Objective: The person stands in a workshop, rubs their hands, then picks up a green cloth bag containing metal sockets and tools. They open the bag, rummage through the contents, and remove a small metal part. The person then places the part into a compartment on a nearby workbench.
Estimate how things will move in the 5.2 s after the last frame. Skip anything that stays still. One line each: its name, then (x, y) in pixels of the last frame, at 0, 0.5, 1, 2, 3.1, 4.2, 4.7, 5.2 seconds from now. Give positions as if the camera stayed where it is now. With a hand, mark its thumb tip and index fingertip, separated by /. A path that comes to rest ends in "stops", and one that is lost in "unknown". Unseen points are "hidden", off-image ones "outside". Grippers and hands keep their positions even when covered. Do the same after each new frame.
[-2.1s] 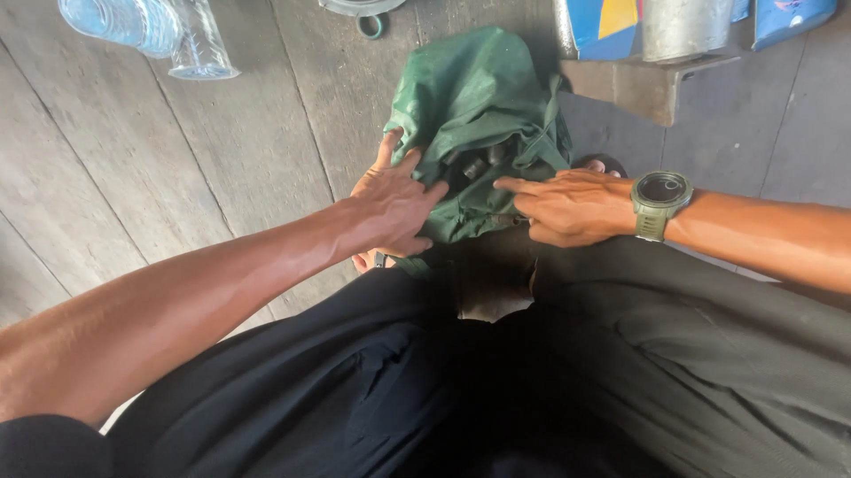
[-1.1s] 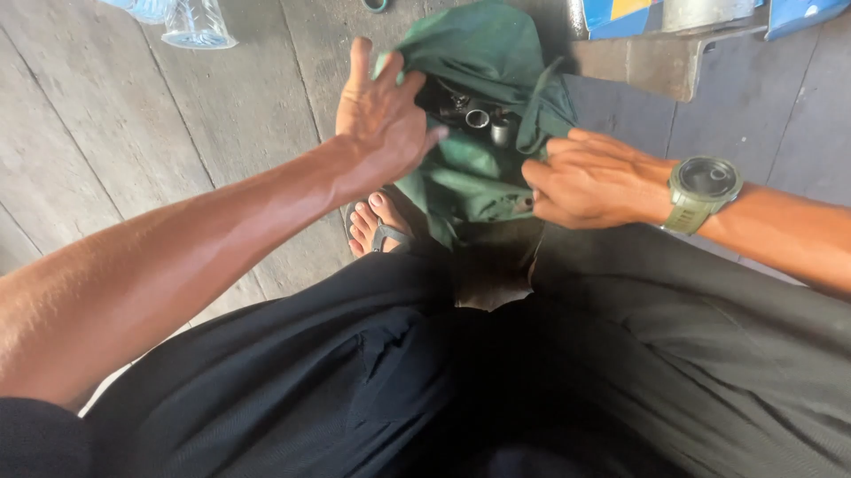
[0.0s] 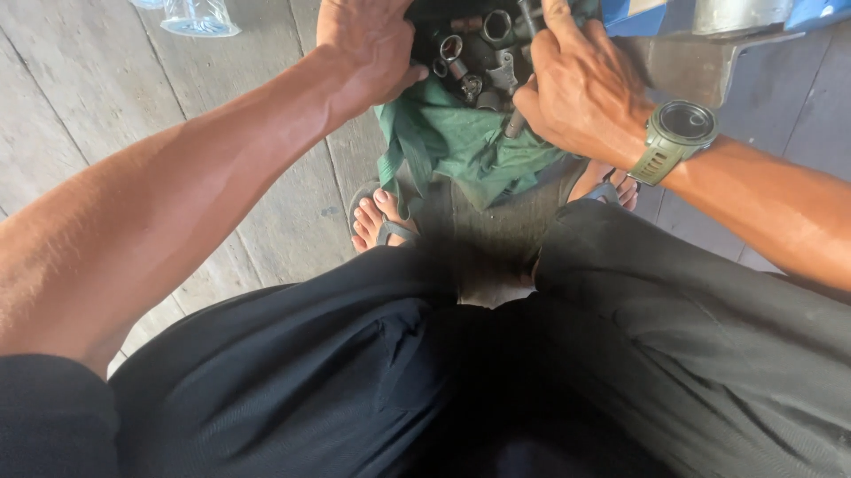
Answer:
green cloth bag of sockets: (479, 96) (482, 88) (494, 77) (482, 80) (486, 101) (481, 86) (485, 80) (487, 81)
dark coil spring with hooks: (516, 123) (516, 123) (527, 152) (607, 97) hidden (634, 82) stops
left hand: (428, 71)/(373, 66) (392, 45)/outside (383, 12)/(429, 4) (414, 179)/(415, 176) (451, 192)/(443, 138) (457, 122)/(451, 23) unknown
right hand: (531, 82)/(555, 81) (549, 88)/(574, 82) (568, 160)/(590, 158) (643, 103)/(646, 77) (548, 122)/(541, 78) (544, 91)/(551, 34) (542, 67)/outside (529, 87)/(563, 2)

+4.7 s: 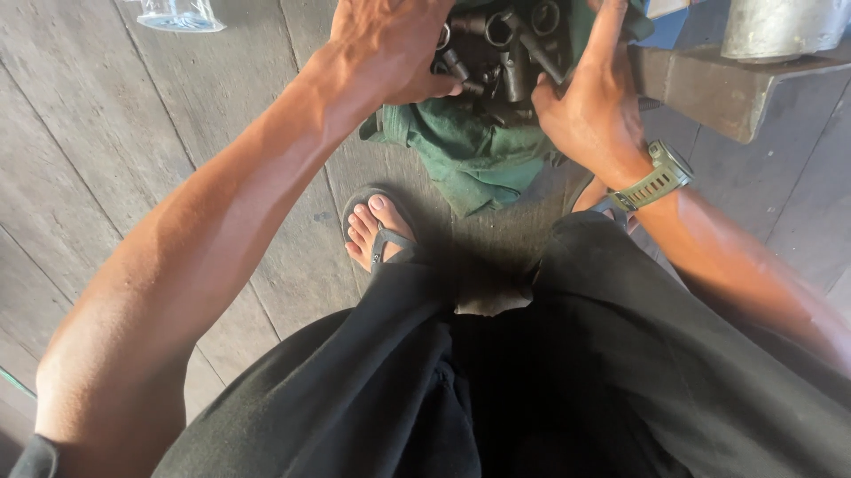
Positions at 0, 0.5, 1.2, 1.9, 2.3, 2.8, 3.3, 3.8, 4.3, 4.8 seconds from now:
green cloth bag of sockets: (485, 90) (488, 91) (485, 97) (471, 97) (471, 90) (486, 104) (499, 125) (493, 130) (486, 93) (487, 114)
right hand: (547, 78)/outside (532, 98)/(572, 10) (512, 173)/(563, 23) (495, 153)/(541, 4) (517, 108)/outside (531, 179)/(594, 18) (544, 212)/(580, 41) (540, 219)/(545, 99) (554, 142)/(640, 14) (546, 193)/(514, 161)

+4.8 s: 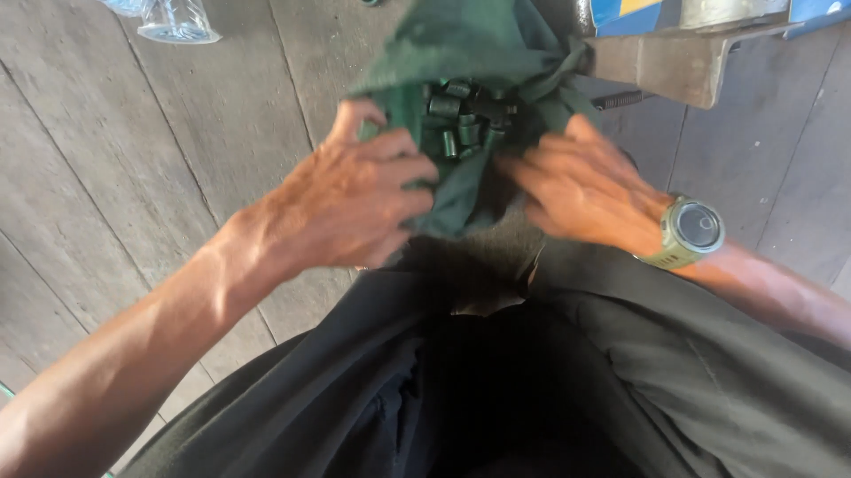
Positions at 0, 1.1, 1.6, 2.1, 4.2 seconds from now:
green cloth bag of sockets: (472, 113) (467, 150) (457, 109) (414, 87) (349, 97)
dark coil spring with hooks: (618, 100) (618, 100) (618, 100) (618, 100) (568, 105)
left hand: (412, 223)/(419, 209) (419, 286)/(415, 259) (399, 155)/(395, 141) (360, 98)/(359, 79) outside
right hand: (534, 189)/(501, 159) (508, 291)/(495, 270) (508, 140)/(513, 139) (419, 127)/(405, 102) (566, 122)/(564, 110)

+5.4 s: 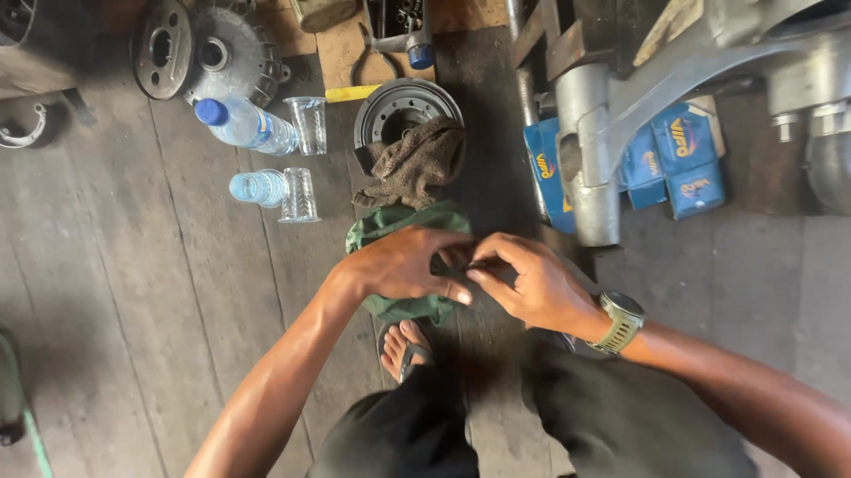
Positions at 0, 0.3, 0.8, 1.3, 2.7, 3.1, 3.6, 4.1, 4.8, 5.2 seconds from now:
dark coil spring with hooks: (471, 264) (505, 189) hidden hidden hidden hidden hidden hidden hidden hidden
left hand: (479, 293)/(479, 250) (481, 234)/(482, 212) (629, 87)/(626, 55) outside unknown
right hand: (475, 274)/(472, 262) (510, 227)/(512, 219) outside outside unknown

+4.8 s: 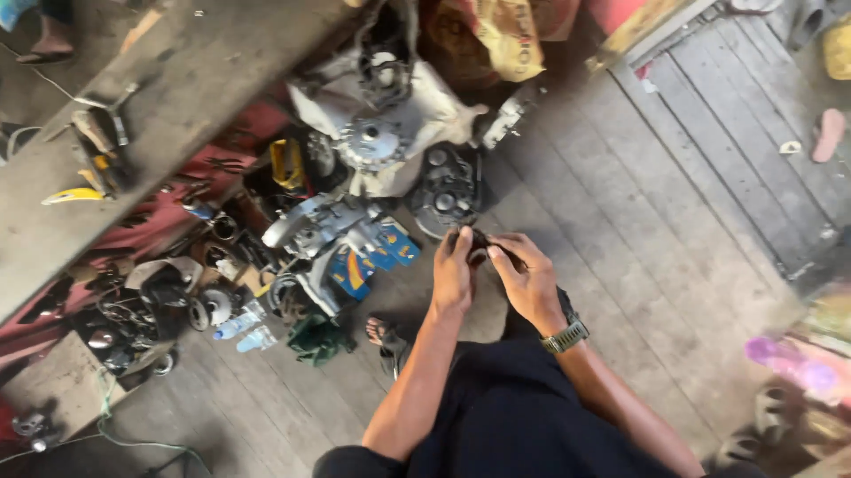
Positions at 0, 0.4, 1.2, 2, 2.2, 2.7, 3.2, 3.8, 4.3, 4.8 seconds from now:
dark coil spring with hooks: (480, 243) (608, 144) outside outside outside outside outside outside outside outside
left hand: (470, 237)/(475, 235) (590, 132)/(593, 132) outside outside outside outside outside outside outside outside
right hand: (493, 254)/(488, 247) (630, 148)/(619, 135) outside outside outside outside outside outside outside outside

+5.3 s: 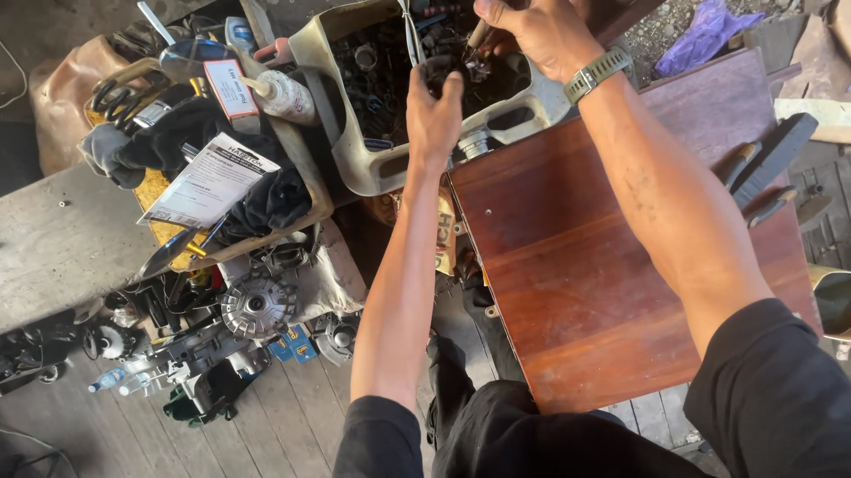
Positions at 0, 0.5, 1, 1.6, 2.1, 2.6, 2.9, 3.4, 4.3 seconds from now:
dark coil spring with hooks: (437, 73) (441, 70) (436, 75) (448, 77) (447, 46) (434, 60) (443, 65) (448, 58) (545, 230)
brownish cylindrical metal part: (480, 33) (476, 36) (484, 28) (484, 32) (490, 31) (487, 40) (481, 53) (532, 28) (617, 251)
left hand: (452, 78)/(451, 71) (459, 63)/(460, 69) (451, 69)/(456, 74) (459, 72)/(461, 79) (465, 50)/(465, 24) (452, 55)/(449, 57) (460, 63)/(457, 66) (455, 72)/(441, 32) (567, 238)/(557, 214)
right hand: (475, 6)/(482, 21) (476, 5)/(490, 28) (480, 12)/(494, 15) (485, 26)/(498, 16) (498, 32)/(502, 16) (497, 35)/(507, 26) (479, 49)/(498, 45) (515, 32)/(530, 35) (600, 261)/(615, 240)

